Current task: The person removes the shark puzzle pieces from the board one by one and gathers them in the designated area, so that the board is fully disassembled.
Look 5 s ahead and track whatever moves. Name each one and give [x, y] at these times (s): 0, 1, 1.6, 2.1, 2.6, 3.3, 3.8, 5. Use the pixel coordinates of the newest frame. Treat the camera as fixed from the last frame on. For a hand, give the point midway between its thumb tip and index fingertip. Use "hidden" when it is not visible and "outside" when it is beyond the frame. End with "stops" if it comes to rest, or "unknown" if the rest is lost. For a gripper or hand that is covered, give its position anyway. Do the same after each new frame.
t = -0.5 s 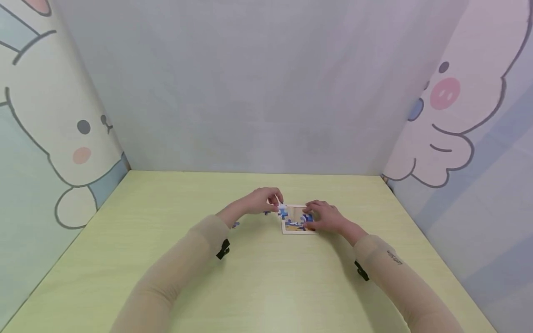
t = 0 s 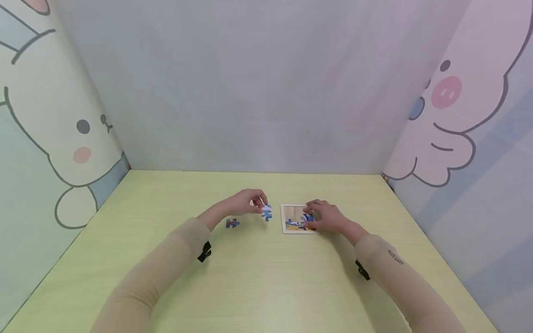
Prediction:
light blue and white puzzle piece: [266, 212] [251, 222] stops
left hand: [264, 210] [249, 220] [256, 214] [279, 208] [299, 211] [307, 221] [307, 221] [307, 216]

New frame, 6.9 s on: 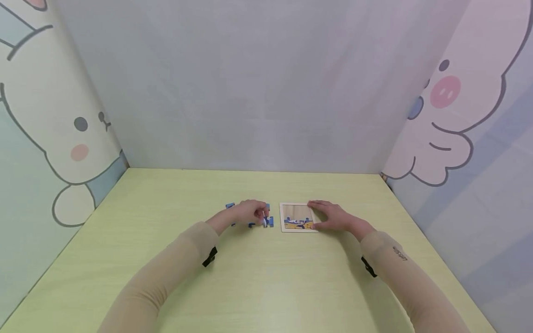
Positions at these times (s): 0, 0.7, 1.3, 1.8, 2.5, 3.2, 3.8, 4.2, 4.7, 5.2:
sandy yellow and blue corner puzzle piece: [289, 225] [289, 225] [289, 225] [289, 225] [290, 224] [293, 223] [292, 223] [286, 219] [271, 216] hidden
left hand: [264, 222] [280, 219] [289, 225] [289, 226] [289, 226] [292, 224] [292, 222] [284, 218] [269, 215] unknown

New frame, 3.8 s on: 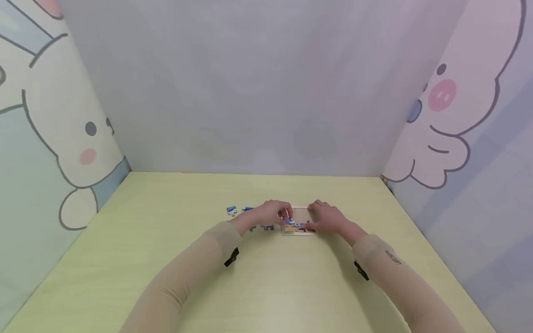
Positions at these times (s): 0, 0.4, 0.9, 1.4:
sandy yellow and blue corner puzzle piece: [289, 225] [283, 221] [268, 217] hidden
left hand: [289, 224] [282, 220] [266, 216] unknown

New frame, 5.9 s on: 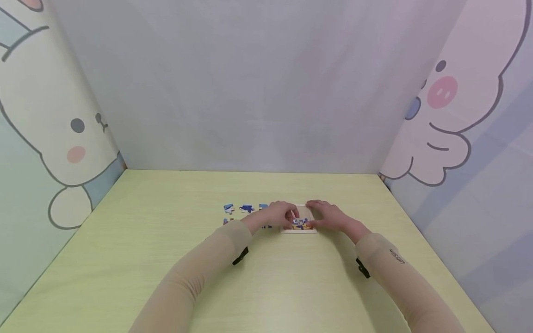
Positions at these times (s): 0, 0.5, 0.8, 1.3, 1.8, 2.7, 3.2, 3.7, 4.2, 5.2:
blue, white and yellow edge puzzle piece: [299, 224] [299, 222] [297, 220] [287, 219] [274, 221] [249, 238] stops
left hand: [296, 226] [296, 223] [294, 219] [285, 218] [271, 222] [247, 237] [250, 231] [268, 226] [290, 221] [306, 225]

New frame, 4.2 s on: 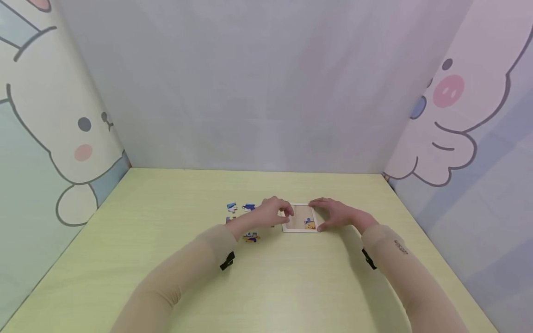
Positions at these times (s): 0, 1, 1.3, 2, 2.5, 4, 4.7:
orange and blue corner puzzle piece: [310, 224] [310, 224] [310, 224] [310, 222] [309, 221] [276, 226] hidden
left hand: [292, 221] [308, 225] [308, 225] [309, 222] [310, 220] [274, 224] unknown

